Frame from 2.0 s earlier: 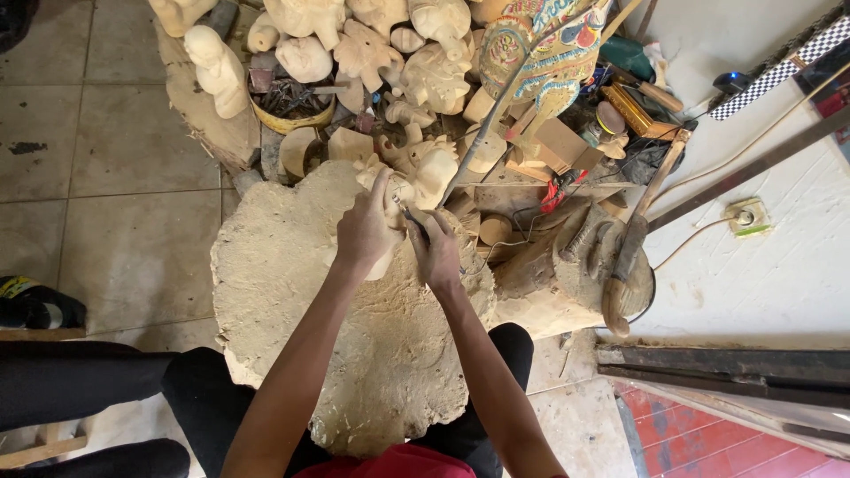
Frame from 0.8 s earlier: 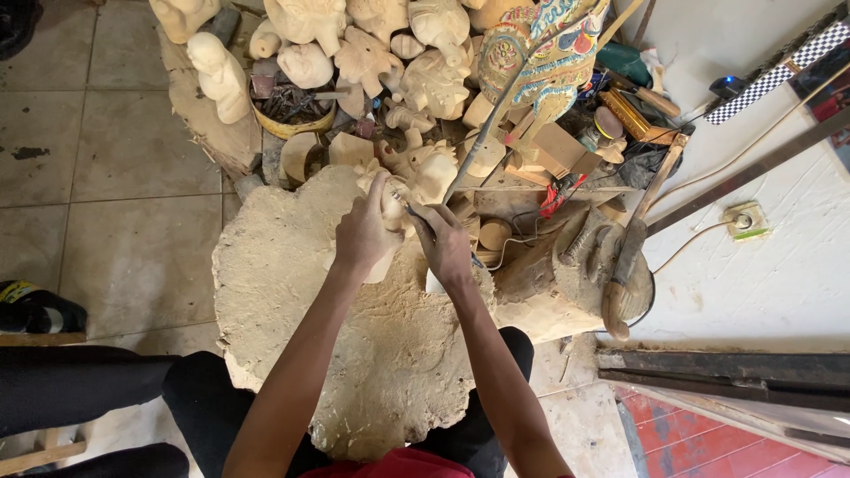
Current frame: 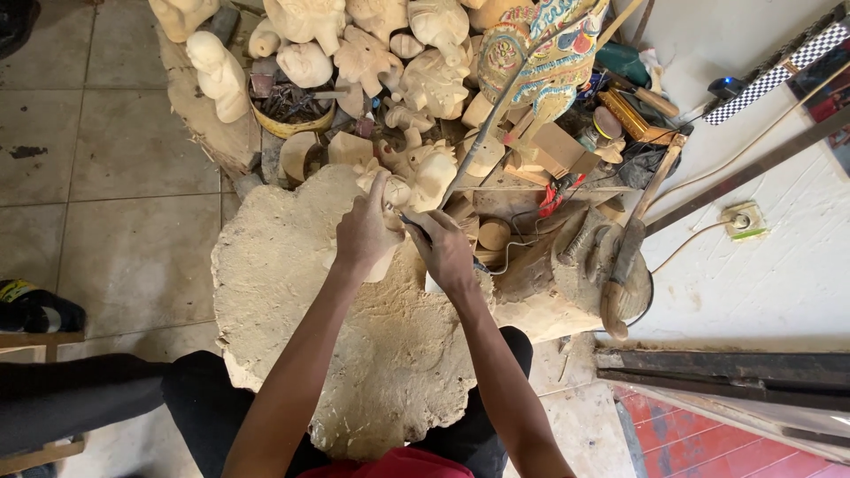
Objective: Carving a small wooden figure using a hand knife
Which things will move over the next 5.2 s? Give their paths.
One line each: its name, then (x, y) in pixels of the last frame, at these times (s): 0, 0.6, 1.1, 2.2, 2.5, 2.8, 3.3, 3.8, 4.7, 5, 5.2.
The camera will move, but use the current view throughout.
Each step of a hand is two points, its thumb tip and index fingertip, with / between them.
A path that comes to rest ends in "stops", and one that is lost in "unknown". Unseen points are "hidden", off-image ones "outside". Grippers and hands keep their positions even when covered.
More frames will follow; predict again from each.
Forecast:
small carving knife: (410, 223) (413, 217) (419, 208) (412, 222) (412, 223) (411, 223) (422, 216) (422, 220) (413, 226) stops
right hand: (408, 227)/(405, 217) (409, 221)/(407, 211) (416, 214)/(415, 204) (409, 224)/(410, 212) (410, 226)/(410, 213) (410, 227)/(410, 213) (419, 222)/(421, 211) (420, 226)/(421, 215) (411, 231)/(409, 219) stops

